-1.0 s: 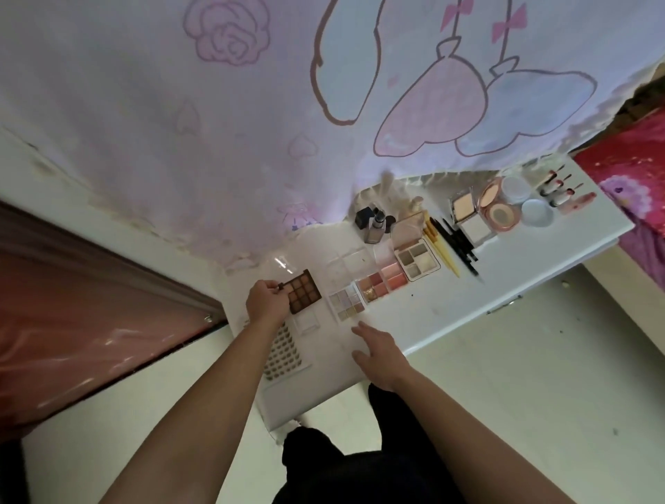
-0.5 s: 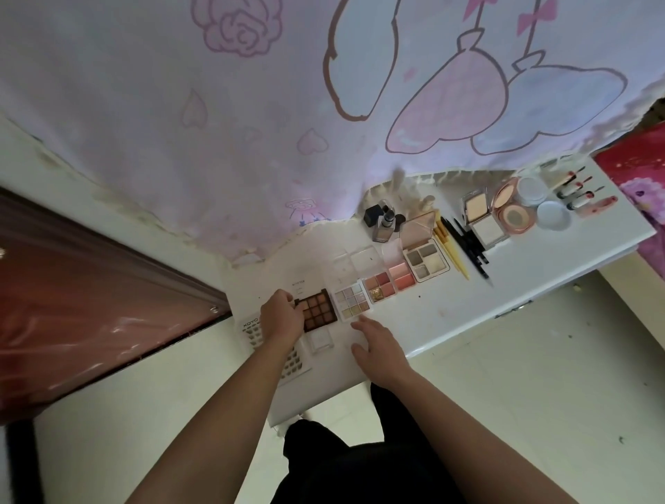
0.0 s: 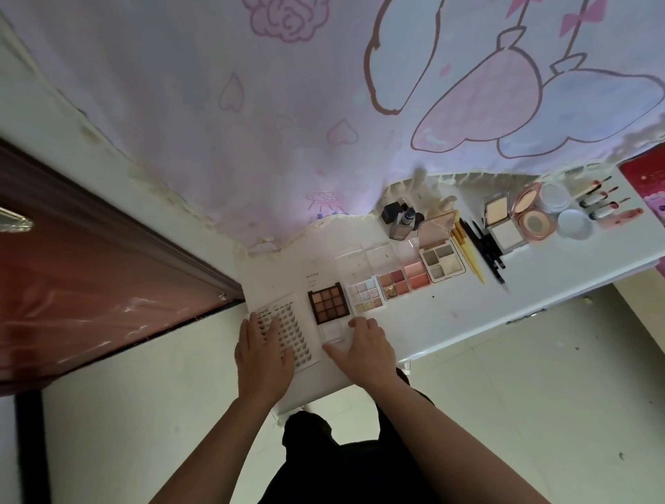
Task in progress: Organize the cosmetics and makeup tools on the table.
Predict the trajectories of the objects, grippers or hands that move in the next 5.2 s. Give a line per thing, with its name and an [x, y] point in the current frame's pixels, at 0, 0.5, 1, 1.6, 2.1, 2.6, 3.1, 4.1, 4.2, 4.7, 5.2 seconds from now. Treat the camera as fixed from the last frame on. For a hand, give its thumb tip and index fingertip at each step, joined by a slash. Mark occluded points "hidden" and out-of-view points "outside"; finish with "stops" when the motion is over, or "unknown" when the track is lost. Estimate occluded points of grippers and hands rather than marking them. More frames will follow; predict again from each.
small clear compact with white powder: [332, 333] [362, 350] [332, 334] [338, 350] [328, 325] [344, 337] [369, 352] [411, 318] [409, 317] stops
left hand: [287, 346]/[273, 319] [286, 343]/[277, 311] [324, 302]/[328, 287] [327, 313]/[327, 282] [307, 281]/[318, 267] [325, 297]/[332, 288] [350, 349]/[350, 342] [394, 323]/[403, 324] [392, 325]/[393, 319] [273, 344]/[249, 335] [260, 331]/[266, 326]
right hand: [325, 343]/[350, 324] [353, 348]/[376, 339] [335, 321]/[339, 302] [336, 322]/[335, 301] [342, 315]/[352, 302] [377, 290]/[379, 273] [383, 332]/[382, 313] [424, 319]/[414, 308] [425, 318]/[416, 304] [341, 336]/[336, 327] [314, 326]/[307, 320]

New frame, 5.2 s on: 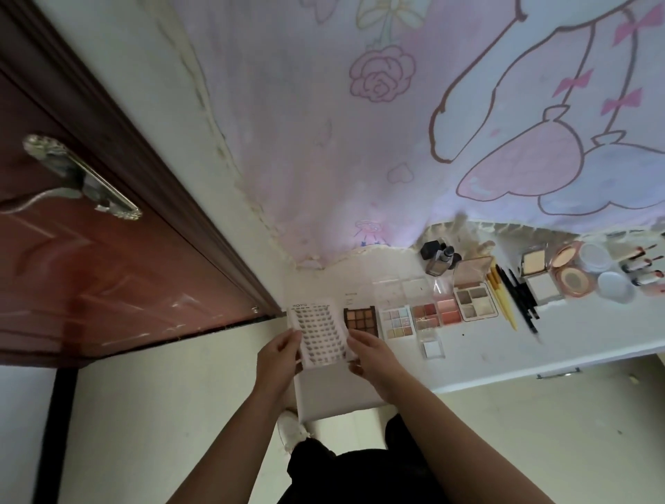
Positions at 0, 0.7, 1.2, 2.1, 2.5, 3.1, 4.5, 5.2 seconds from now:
clear false eyelash case: [318, 334] [350, 257] [356, 277] [358, 250] [358, 249] [351, 260] [333, 383] [327, 374]
left hand: [300, 335]/[306, 332] [330, 264]/[331, 247] [339, 251]/[344, 236] [364, 244]/[356, 234] [368, 249]/[335, 203] [342, 249]/[349, 212] [300, 397]/[302, 386] [297, 407]/[293, 386]
right hand: [348, 340]/[341, 334] [390, 266]/[384, 252] [393, 263]/[399, 265] [380, 259]/[355, 251] [388, 261]/[361, 246] [415, 236]/[376, 241] [370, 356]/[365, 344] [360, 370]/[364, 352]

